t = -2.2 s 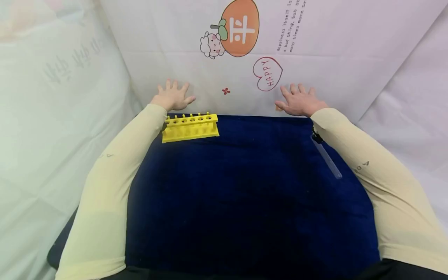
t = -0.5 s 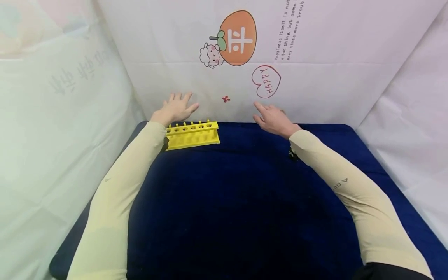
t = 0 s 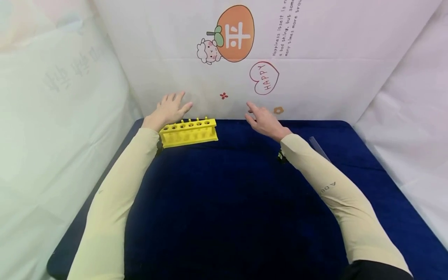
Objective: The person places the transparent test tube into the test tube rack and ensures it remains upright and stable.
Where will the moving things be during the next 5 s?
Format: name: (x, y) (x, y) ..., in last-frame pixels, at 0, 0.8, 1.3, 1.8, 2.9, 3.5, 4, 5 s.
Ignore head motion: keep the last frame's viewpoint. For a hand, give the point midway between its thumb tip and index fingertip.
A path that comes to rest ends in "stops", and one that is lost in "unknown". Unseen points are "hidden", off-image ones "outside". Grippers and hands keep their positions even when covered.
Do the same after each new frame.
right hand: (250, 109) (244, 116) (238, 120) (232, 123) (226, 124) (222, 126) (222, 125) (218, 125)

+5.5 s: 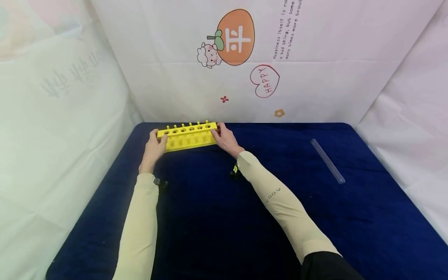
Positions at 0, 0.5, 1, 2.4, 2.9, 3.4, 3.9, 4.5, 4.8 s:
yellow test tube rack: (188, 136) (188, 136) (189, 137) (193, 138) (195, 138) (197, 139) (199, 139) (202, 140) (204, 140)
left hand: (165, 131) (164, 131) (165, 131) (169, 131) (172, 131) (174, 131) (176, 131) (179, 132) unknown
right hand: (217, 128) (217, 128) (217, 128) (222, 130) (224, 131) (227, 131) (229, 132) (232, 133) (234, 133)

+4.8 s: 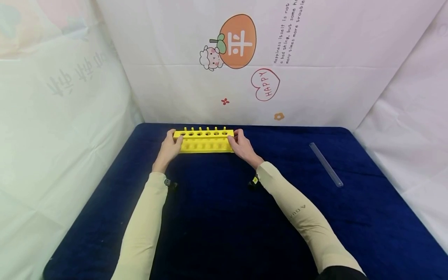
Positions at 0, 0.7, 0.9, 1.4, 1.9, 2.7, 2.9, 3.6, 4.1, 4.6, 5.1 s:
yellow test tube rack: (204, 141) (207, 142) (208, 142) (210, 142) (212, 143) (216, 143) (216, 143) (219, 144) (222, 143) (223, 144) (226, 144)
right hand: (234, 135) (238, 135) (239, 136) (241, 136) (243, 137) (246, 138) (247, 138) (250, 138) (253, 139) (254, 139) (258, 139)

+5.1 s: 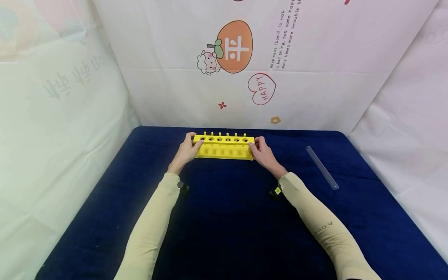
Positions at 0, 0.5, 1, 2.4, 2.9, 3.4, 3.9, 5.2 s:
yellow test tube rack: (223, 147) (227, 147) (230, 147) (235, 148) (238, 148) (240, 148) (241, 148) (245, 149)
left hand: (203, 136) (206, 136) (209, 137) (215, 137) (217, 138) (220, 138) (221, 137) (225, 138)
right hand: (254, 142) (257, 142) (260, 143) (267, 143) (269, 143) (271, 143) (272, 143) (277, 144)

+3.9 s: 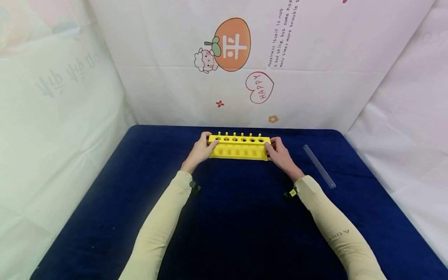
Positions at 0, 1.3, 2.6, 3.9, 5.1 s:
right hand: (270, 142) (275, 143) (277, 144) (291, 145) (296, 146)

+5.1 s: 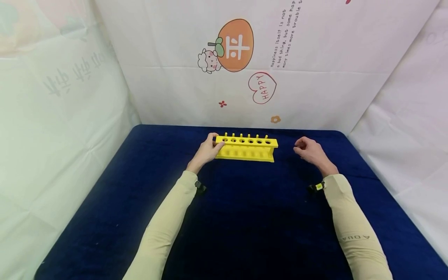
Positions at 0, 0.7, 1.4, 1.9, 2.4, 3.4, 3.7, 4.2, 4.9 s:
right hand: (299, 147) (304, 148) (310, 149) (314, 150) (316, 152) (318, 156) (318, 157) (318, 158) (318, 152)

